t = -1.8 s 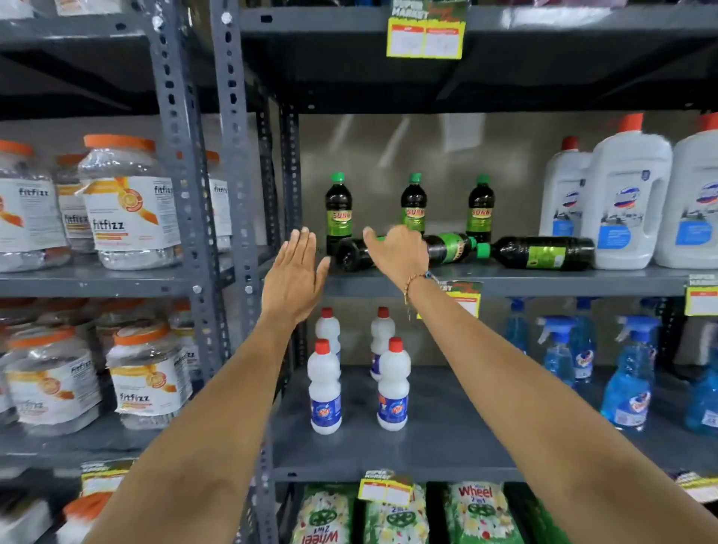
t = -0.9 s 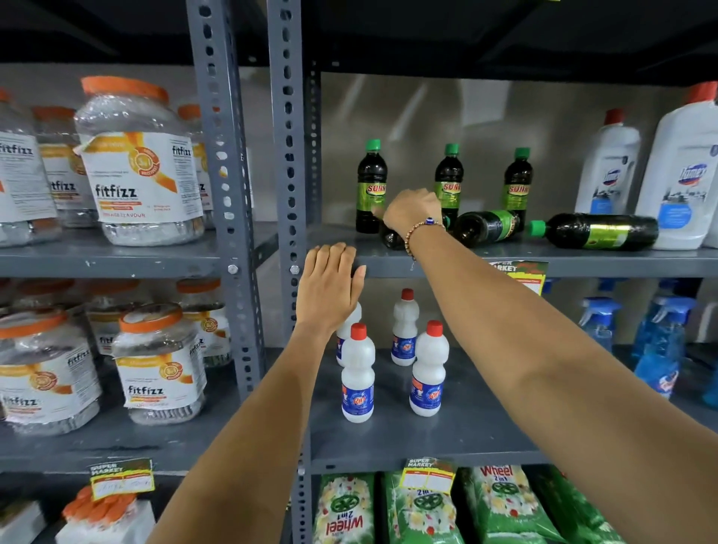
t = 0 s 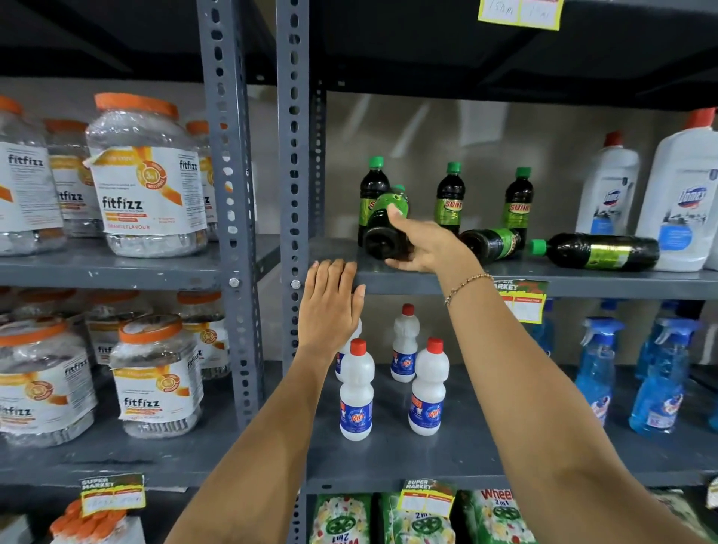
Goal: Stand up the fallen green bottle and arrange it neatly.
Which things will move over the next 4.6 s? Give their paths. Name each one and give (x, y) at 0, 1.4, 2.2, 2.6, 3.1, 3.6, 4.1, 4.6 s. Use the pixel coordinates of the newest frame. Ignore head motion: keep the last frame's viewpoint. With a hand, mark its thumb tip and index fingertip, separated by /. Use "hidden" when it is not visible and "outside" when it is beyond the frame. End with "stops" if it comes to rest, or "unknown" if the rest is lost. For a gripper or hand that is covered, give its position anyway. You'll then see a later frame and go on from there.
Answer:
dark Sunny bottle with green cap: (386, 224) (380, 209) stops
left hand: (357, 284)/(344, 266) (358, 283)/(346, 268) (356, 282)/(345, 263) (356, 284)/(345, 266) (357, 284)/(346, 266) (364, 250)/(353, 243) (381, 247)/(367, 243) (382, 252)/(359, 241)
right hand: (382, 212)/(389, 229) (360, 246)/(391, 233) (355, 248)/(399, 231) (355, 248)/(397, 230) (358, 250)/(396, 234) (374, 246)/(394, 237) (386, 246)/(390, 242) (388, 254)/(388, 249)

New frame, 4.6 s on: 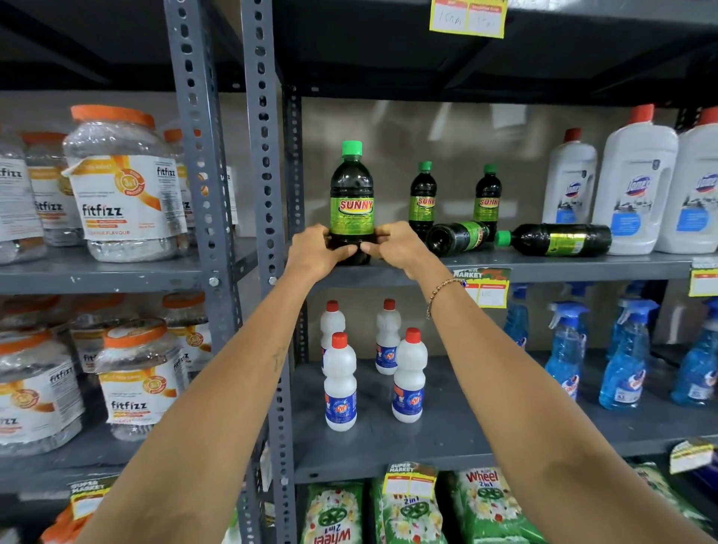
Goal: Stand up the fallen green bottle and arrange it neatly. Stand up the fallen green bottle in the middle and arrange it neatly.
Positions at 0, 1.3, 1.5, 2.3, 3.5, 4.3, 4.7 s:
dark Sunny bottle with green cap: (458, 237) (466, 241) (470, 241) (444, 208) stops
left hand: (354, 247)/(333, 238) (422, 276)/(401, 267) (424, 273)/(407, 265) (422, 275)/(407, 263) (422, 278)/(408, 262) (421, 280)/(407, 263) (430, 237)/(422, 232)
right hand: (361, 250)/(362, 245) (459, 225)/(463, 231) (467, 225)/(466, 217) (430, 224)/(452, 211) (431, 242)/(455, 226) (425, 246)/(448, 230) (439, 242)/(446, 234)

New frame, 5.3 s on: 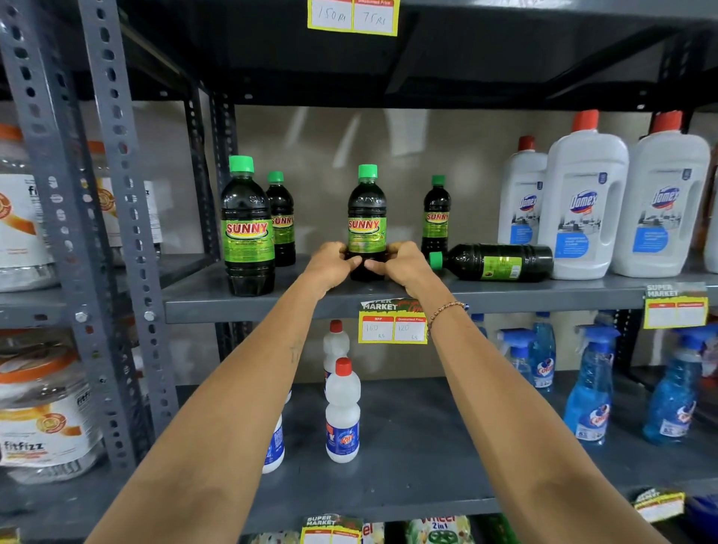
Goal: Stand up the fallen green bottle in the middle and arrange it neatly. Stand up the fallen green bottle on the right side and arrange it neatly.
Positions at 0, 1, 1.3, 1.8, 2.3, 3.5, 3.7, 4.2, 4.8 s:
dark Sunny bottle with green cap: (497, 262) (497, 262) (497, 262) (497, 262) (495, 264) (481, 227) stops
left hand: (360, 260)/(354, 256) (372, 267)/(353, 260) (369, 273)/(350, 262) (421, 264)/(415, 275) (460, 297)/(441, 289) stops
right hand: (363, 266)/(372, 260) (378, 274)/(376, 265) (378, 276)/(376, 266) (446, 253)/(437, 247) (499, 270)/(501, 229) (456, 244)/(480, 235) (457, 256)/(480, 235) (458, 260)/(482, 240) (456, 265)/(475, 248)

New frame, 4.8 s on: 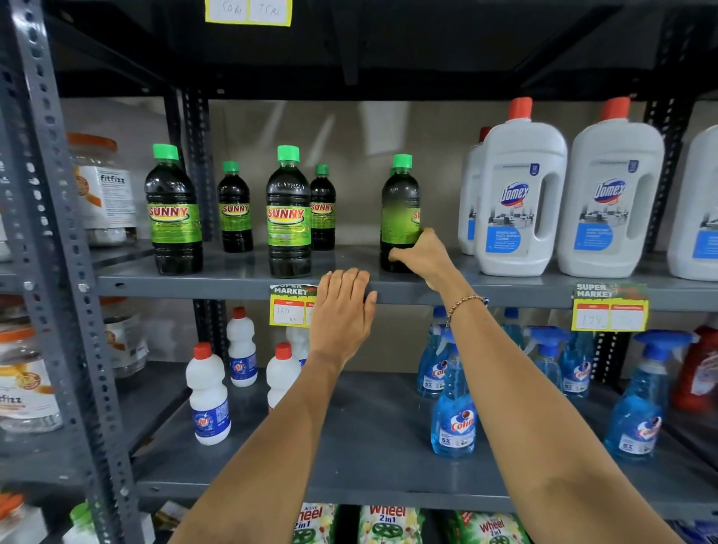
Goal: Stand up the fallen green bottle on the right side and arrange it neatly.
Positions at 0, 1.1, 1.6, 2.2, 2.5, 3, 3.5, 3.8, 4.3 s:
left hand: (369, 291)/(359, 276) (371, 289)/(361, 279) (392, 250)/(381, 240) (400, 254)/(384, 243) (400, 256)/(384, 244) (400, 256)/(383, 242) (333, 209)/(317, 196) (281, 231)/(245, 221) (285, 262)/(284, 251)
right hand: (382, 256)/(411, 240) (383, 262)/(407, 242) (403, 260)/(408, 251) (410, 263)/(413, 253) (411, 264)/(416, 253) (408, 265)/(413, 253) (417, 216)/(417, 212) (314, 239)/(334, 225) (298, 261)/(304, 254)

